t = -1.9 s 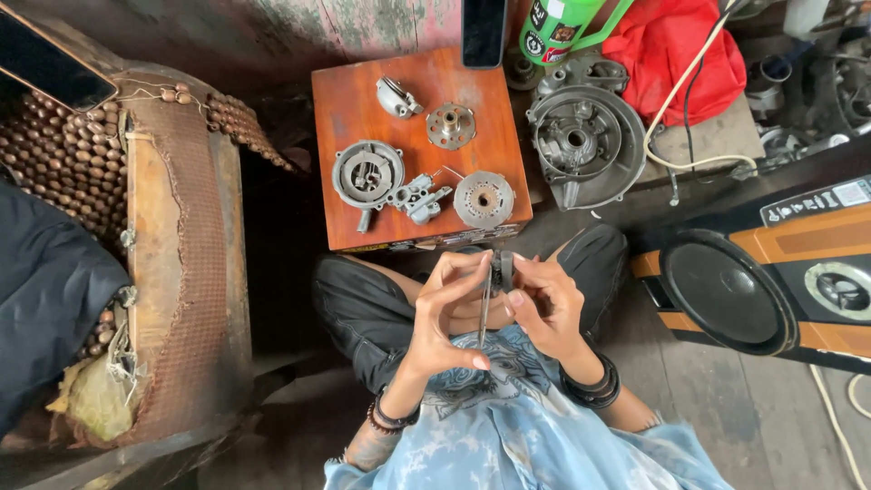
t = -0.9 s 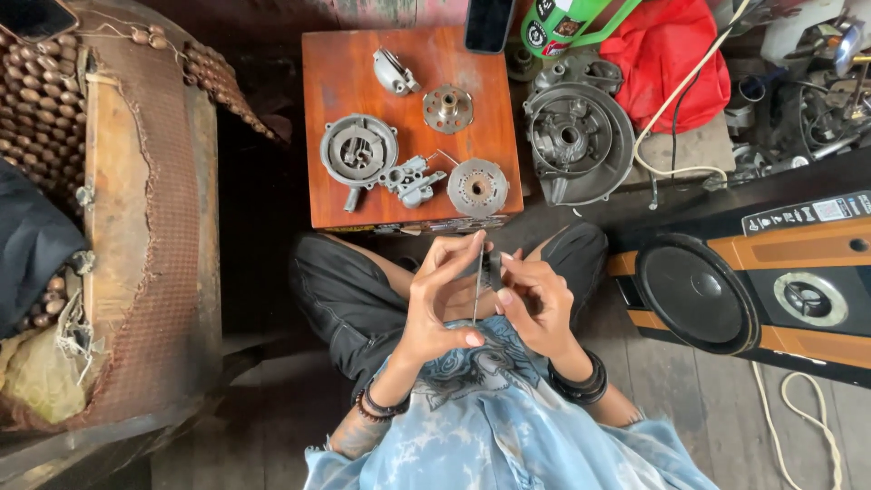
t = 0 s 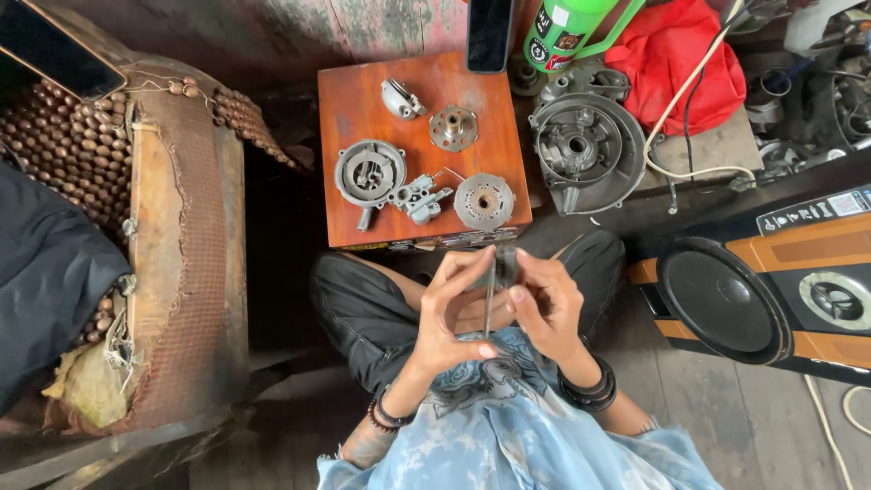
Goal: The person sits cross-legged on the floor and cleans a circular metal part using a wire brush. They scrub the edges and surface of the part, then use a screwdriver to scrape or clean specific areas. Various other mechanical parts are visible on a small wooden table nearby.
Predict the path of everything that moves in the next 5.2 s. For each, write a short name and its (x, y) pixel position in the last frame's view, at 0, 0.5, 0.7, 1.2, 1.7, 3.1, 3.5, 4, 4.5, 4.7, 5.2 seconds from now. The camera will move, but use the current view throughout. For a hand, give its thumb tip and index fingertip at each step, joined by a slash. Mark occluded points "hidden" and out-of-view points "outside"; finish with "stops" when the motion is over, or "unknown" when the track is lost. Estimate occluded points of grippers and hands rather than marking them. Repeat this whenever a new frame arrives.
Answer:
flat metal clutch plate ring: (490, 297) (485, 291) (473, 288) (455, 288) (465, 291) (468, 286) (462, 286) (462, 289) (473, 290) (480, 293) (474, 286)
small dark wire brush: (508, 268) (504, 281) (493, 310) (482, 301) (489, 285) (489, 297) (484, 309) (485, 313) (491, 311) (498, 295) (490, 306)
left hand: (501, 363)/(489, 251) (494, 358)/(480, 239) (477, 351)/(471, 240) (461, 354)/(458, 242) (469, 359)/(467, 245) (480, 350)/(473, 242) (474, 347)/(464, 240) (472, 351)/(466, 245) (481, 357)/(478, 246) (484, 362)/(488, 247) (484, 352)/(481, 243)
right hand: (519, 286)/(521, 252) (511, 301)/(511, 273) (501, 325)/(501, 296) (488, 315)/(487, 288) (499, 305)/(495, 276) (498, 311)/(493, 285) (494, 322)/(489, 294) (498, 324)/(490, 299) (505, 321)/(497, 296) (511, 310)/(504, 284) (504, 317)/(498, 290)

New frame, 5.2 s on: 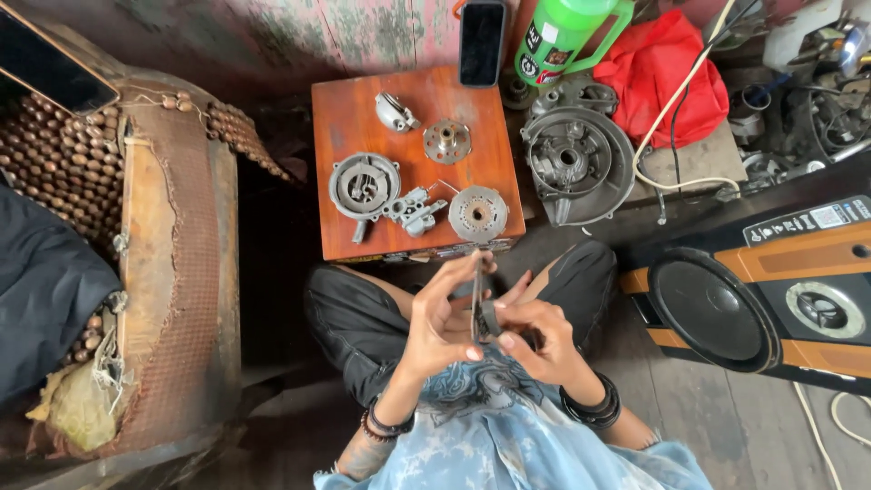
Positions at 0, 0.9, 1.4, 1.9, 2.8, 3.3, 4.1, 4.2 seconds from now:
flat metal clutch plate ring: (478, 301) (452, 295) (484, 301) (453, 282) (487, 317) (466, 330) (450, 299) (465, 303)
small dark wire brush: (491, 320) (476, 317) (503, 289) (488, 323) (504, 307) (492, 281) (478, 297) (487, 291)
left hand: (489, 368)/(483, 258) (473, 354)/(452, 246) (508, 364)/(479, 251) (488, 336)/(437, 231) (501, 384)/(487, 268) (487, 403)/(469, 278) (475, 362)/(441, 245) (485, 372)/(456, 251)
right hand: (505, 330)/(499, 304) (492, 330)/(482, 301) (515, 308)/(508, 276) (503, 331)/(489, 307) (513, 322)/(506, 290) (505, 300)/(500, 266) (492, 315)/(483, 292) (501, 302)/(491, 275)

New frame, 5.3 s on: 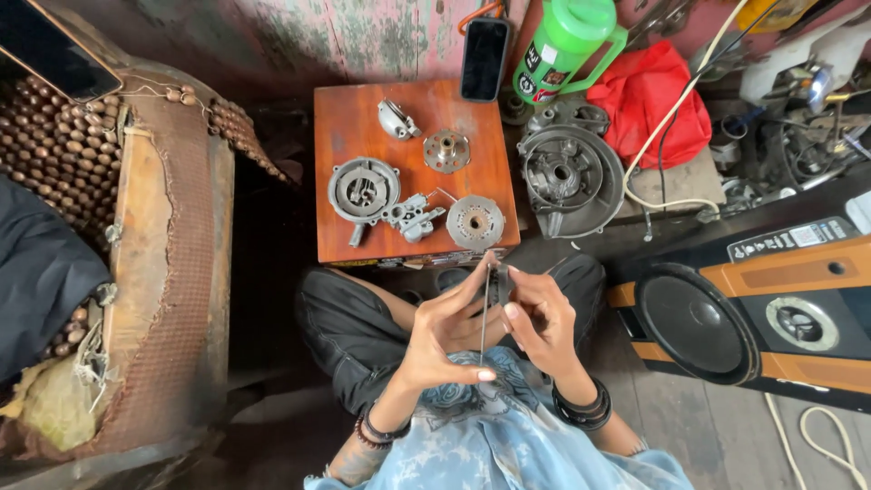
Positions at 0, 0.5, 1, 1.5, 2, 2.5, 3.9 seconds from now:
small dark wire brush: (502, 284) (495, 332) (499, 289) (497, 290) (494, 319) (500, 293) (491, 285)
left hand: (498, 382)/(486, 262) (491, 376)/(482, 266) (504, 388)/(487, 267) (513, 385)/(490, 266) (499, 387)/(481, 268) (494, 402)/(484, 276) (494, 377)/(486, 271)
right hand: (512, 303)/(509, 270) (506, 343)/(502, 315) (514, 303)/(508, 274) (513, 308)/(503, 275) (503, 336)/(499, 308) (511, 308)/(507, 277) (500, 304)/(498, 272)

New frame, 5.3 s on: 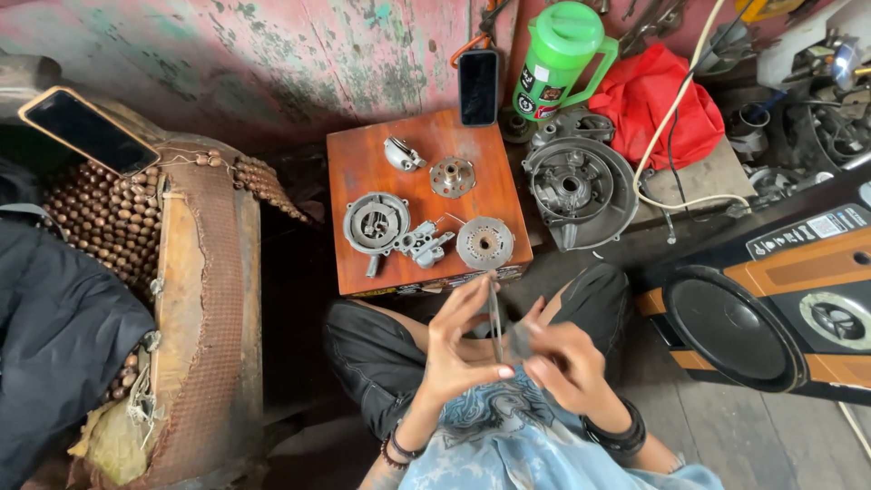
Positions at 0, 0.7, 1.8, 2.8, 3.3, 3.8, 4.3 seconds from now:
flat metal clutch plate ring: (495, 321) (454, 330) (475, 331) (463, 345) (459, 335) (470, 337) (477, 340)
small dark wire brush: (521, 342) (546, 277) (512, 295) (489, 314) (483, 335) (490, 333) (495, 341)
left hand: (513, 372)/(489, 279) (467, 391)/(459, 285) (485, 391)/(481, 288) (461, 403)/(474, 304) (460, 397)/(475, 299) (473, 402)/(481, 294) (485, 404)/(486, 293)
right hand: (540, 358)/(533, 336) (552, 297)/(553, 262) (526, 304)/(522, 297) (499, 330)/(490, 303) (486, 341)/(474, 317) (499, 344)/(488, 318) (504, 350)/(493, 325)

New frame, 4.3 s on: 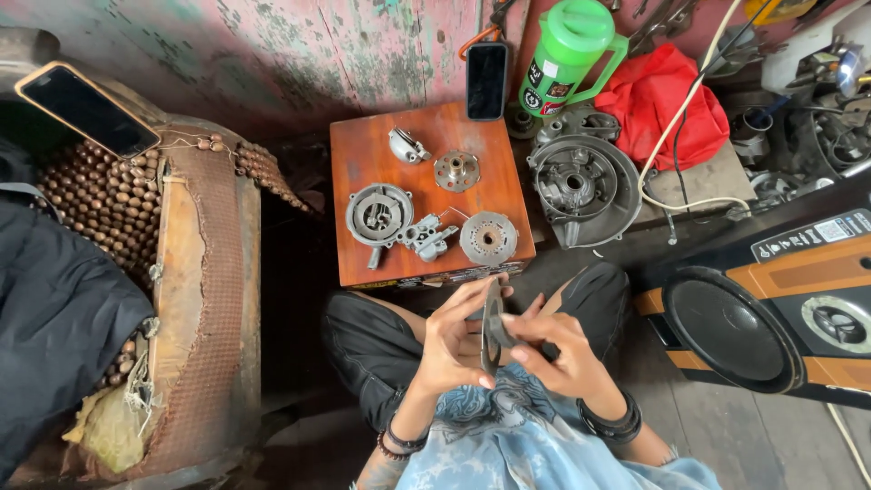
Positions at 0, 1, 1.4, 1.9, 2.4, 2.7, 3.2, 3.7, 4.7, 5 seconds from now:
flat metal clutch plate ring: (490, 329) (484, 325) (485, 323) (481, 323) (481, 323) (497, 335) (481, 325) (484, 316) (479, 325) (470, 322)
small dark wire brush: (505, 331) (500, 311) (500, 307) (496, 305) (497, 304) (511, 287) (496, 304) (505, 299) (498, 293) (490, 306)
left hand: (498, 393)/(499, 283) (498, 389)/(490, 279) (503, 391)/(489, 278) (497, 389)/(486, 277) (500, 390)/(486, 274) (507, 401)/(495, 286) (496, 390)/(482, 277) (502, 375)/(480, 281) (492, 391)/(476, 285) (486, 389)/(467, 283)
right hand: (514, 340)/(503, 315) (516, 320)/(500, 295) (513, 319)/(499, 292) (511, 318)/(496, 292) (513, 316)/(501, 287) (523, 306)/(515, 273) (510, 316)/(498, 286) (513, 325)/(512, 293) (505, 322)/(503, 298) (498, 333)/(495, 311)

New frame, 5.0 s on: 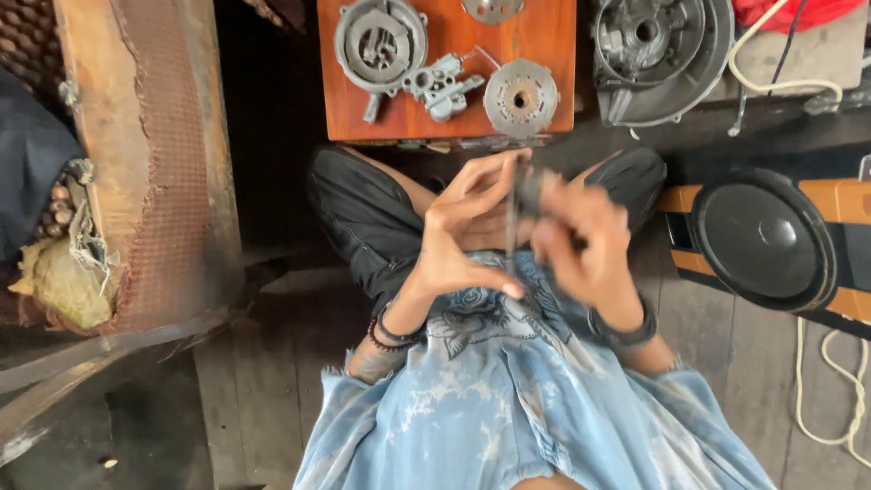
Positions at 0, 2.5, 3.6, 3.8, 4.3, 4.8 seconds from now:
flat metal clutch plate ring: (513, 218) (489, 209) (429, 201) (474, 198) (466, 185) (460, 176)
small dark wire brush: (532, 193) (761, 276) (523, 216) (538, 229) (506, 221) (501, 231)
left hand: (520, 302)/(517, 163) (475, 275)/(487, 132) (404, 288)/(408, 133) (460, 288)/(448, 134) (479, 274)/(436, 137) (489, 262)/(444, 137)
right hand: (536, 228)/(537, 200) (696, 248)/(691, 228) (530, 211)/(535, 219) (531, 219)/(531, 218) (521, 229)/(521, 225) (518, 229)/(532, 247)

